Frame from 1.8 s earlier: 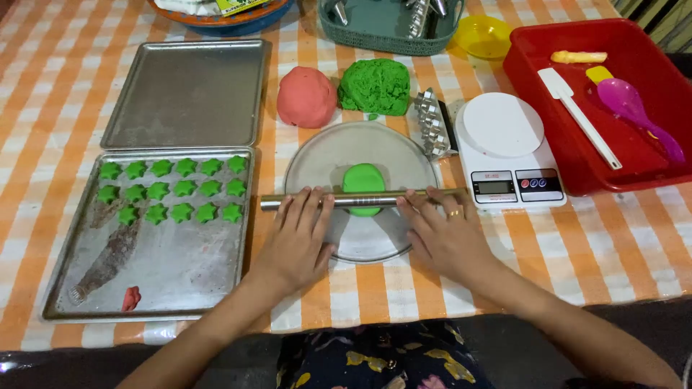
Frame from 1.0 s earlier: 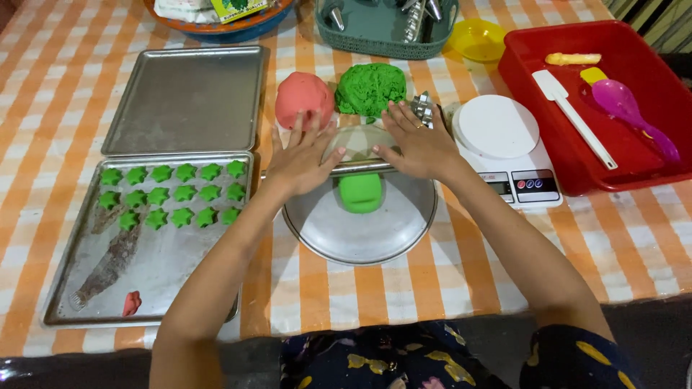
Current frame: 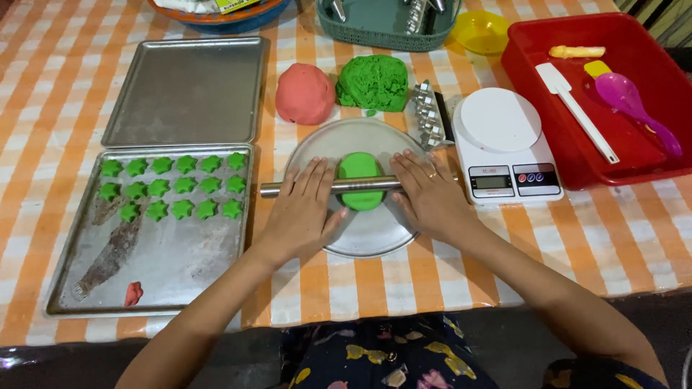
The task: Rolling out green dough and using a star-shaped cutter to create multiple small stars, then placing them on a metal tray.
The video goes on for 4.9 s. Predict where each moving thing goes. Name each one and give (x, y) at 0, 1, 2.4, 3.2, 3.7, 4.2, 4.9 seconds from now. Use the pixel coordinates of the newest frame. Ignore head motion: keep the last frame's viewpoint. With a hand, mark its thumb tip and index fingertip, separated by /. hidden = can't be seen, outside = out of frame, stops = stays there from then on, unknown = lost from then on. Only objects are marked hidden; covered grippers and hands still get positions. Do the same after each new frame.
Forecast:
steel rolling pin: (360, 185) (366, 210) (364, 248) (366, 249) (364, 249) (365, 234) (362, 147)
left hand: (347, 210)/(334, 171) (350, 253)/(337, 215) (370, 146)/(371, 143) (363, 152)/(366, 144) (373, 150)/(378, 144) (362, 138)/(377, 124) (330, 138)/(331, 141)
right hand: (393, 195)/(391, 163) (406, 226)/(398, 203) (406, 226)/(395, 224) (408, 227)/(400, 230) (407, 228)/(399, 229) (415, 229)/(396, 217) (396, 161)/(391, 142)

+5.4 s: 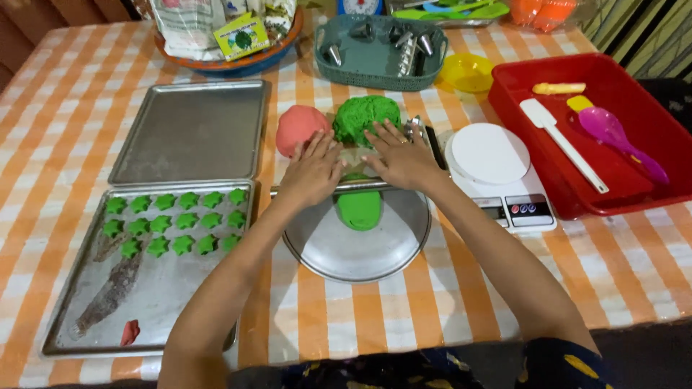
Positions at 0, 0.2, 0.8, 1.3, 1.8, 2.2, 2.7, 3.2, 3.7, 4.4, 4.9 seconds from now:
steel rolling pin: (361, 184) (362, 190) (364, 212) (367, 236) (363, 212) (360, 191) (359, 181) (362, 199) (366, 222) (372, 248) (364, 269)
left hand: (342, 161)/(341, 147) (347, 171)/(337, 157) (348, 220)/(339, 190) (357, 278)/(349, 234) (360, 218)/(340, 190) (347, 162)/(336, 135) (329, 135)/(317, 118) (341, 180)/(333, 157) (343, 233)/(335, 201) (344, 268)/(341, 237) (352, 181)/(359, 186)
right hand: (363, 158)/(366, 136) (363, 172)/(366, 151) (376, 220)/(381, 185) (392, 269)/(390, 228) (365, 207)/(369, 179) (354, 160)/(358, 124) (351, 141)/(356, 113) (356, 188)/(365, 159) (372, 239)/(381, 199) (413, 258)/(388, 238) (412, 265)/(382, 252)

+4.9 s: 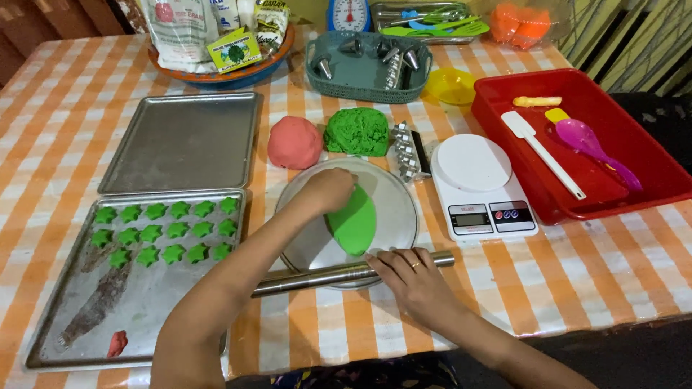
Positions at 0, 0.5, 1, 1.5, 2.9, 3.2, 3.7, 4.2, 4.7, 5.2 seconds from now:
steel rolling pin: (351, 273) (354, 274) (354, 273) (359, 256) (352, 205) (355, 217) (357, 234) (360, 246) (373, 256) (542, 117)
flat oval of green dough: (351, 219) (350, 221) (348, 213) (346, 203) (343, 211) stops
left hand: (340, 189)/(347, 194) (351, 195)/(353, 186) (350, 157)/(357, 149) (333, 207)/(340, 188) (332, 191)/(327, 173) (334, 216)/(326, 187) (335, 258)/(326, 218) (333, 288)/(329, 245) (364, 322)/(368, 284) (363, 323)/(366, 275)
right hand: (398, 269)/(369, 256) (393, 276)/(367, 261) (394, 275)/(367, 260) (394, 266)/(377, 246) (354, 198)/(357, 176) (363, 224)/(363, 190) (380, 265)/(371, 226) (388, 286)/(376, 261) (424, 257)/(400, 241) (558, 158)/(560, 148)

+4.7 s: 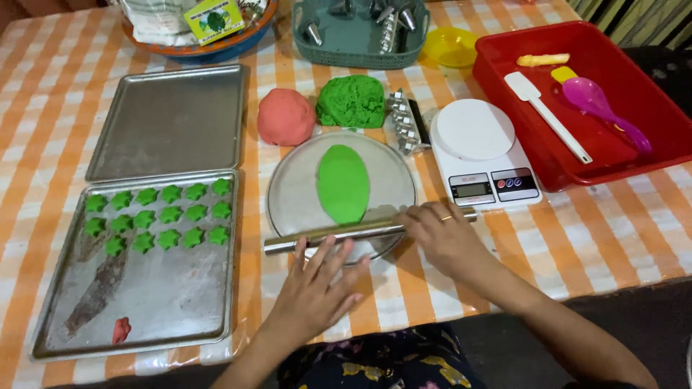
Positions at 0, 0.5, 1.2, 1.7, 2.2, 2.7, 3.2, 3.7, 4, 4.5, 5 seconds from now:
steel rolling pin: (371, 230) (549, 74) (399, 41) stops
metal multi-star cutter with black handle: (408, 122) (408, 122) (408, 122) (404, 96) (352, 170) (342, 178) (342, 179) (343, 190) (346, 184) (348, 191) (348, 190)
left hand: (365, 295)/(367, 258) (365, 296)/(365, 249) (362, 296)/(362, 252) (363, 294)/(361, 251) (364, 295)/(363, 252) (363, 295)/(363, 251) (363, 296)/(363, 251) (348, 187)/(358, 151) (388, 120)/(401, 108) (364, 140)/(386, 136) (356, 150)/(385, 129)
right hand: (425, 228)/(400, 214) (564, 118)/(566, 108) (421, 108)/(425, 97) (417, 85)/(415, 87) (343, 143)/(346, 155) (327, 151)/(342, 161) (326, 153)/(345, 162) (370, 195)/(357, 189) (360, 192)/(342, 191) (359, 190)/(340, 195) (378, 196)/(368, 175)

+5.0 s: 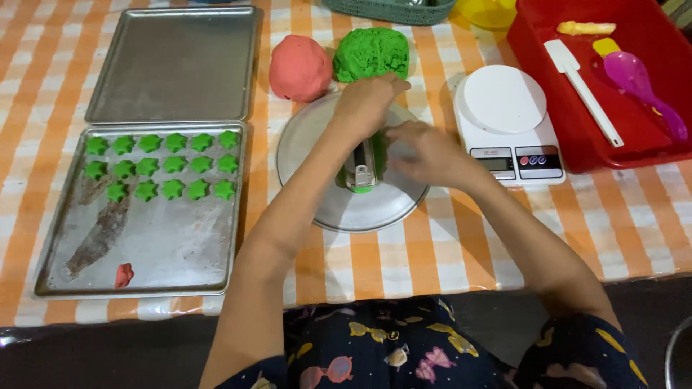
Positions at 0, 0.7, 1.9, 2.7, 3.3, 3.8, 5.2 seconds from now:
left hand: (373, 111)/(406, 90) (381, 104)/(415, 89) (375, 111)/(414, 85) (375, 108)/(414, 82) (377, 111)/(419, 65) stops
right hand: (393, 162)/(384, 139) (383, 156)/(378, 143) (375, 167)/(374, 135) (390, 121)/(393, 129) (384, 116)/(381, 105) (376, 137)/(379, 127) (387, 138)/(388, 138)

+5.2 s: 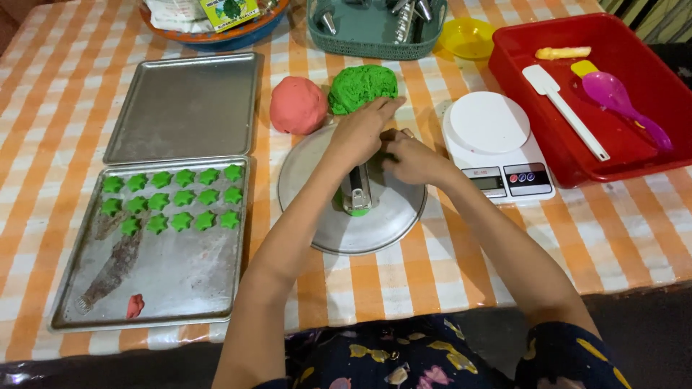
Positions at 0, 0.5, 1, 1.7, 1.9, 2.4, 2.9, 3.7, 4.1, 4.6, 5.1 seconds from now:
small scrap of green dough: hidden (384, 158) (387, 161) (398, 150) (387, 141) (394, 98) (400, 55) hidden hidden hidden hidden
left hand: (365, 132)/(402, 97) (366, 134)/(399, 104) (365, 134)/(398, 109) (365, 135)/(398, 108) (366, 132)/(397, 98) (373, 131)/(405, 87) (362, 127)/(391, 102) (390, 135)/(383, 119) (377, 133)/(390, 125) (351, 106)/(365, 124) (334, 156)/(335, 143)
right hand: (381, 161)/(382, 161) (367, 174)/(370, 171) (371, 177)/(374, 170) (380, 156)/(382, 160) (385, 153)/(377, 117) (375, 135)/(370, 131) (412, 52)/(410, 46) (389, 141)/(375, 145) (365, 177)/(341, 177) (374, 178)/(340, 181) (375, 176)/(340, 181)

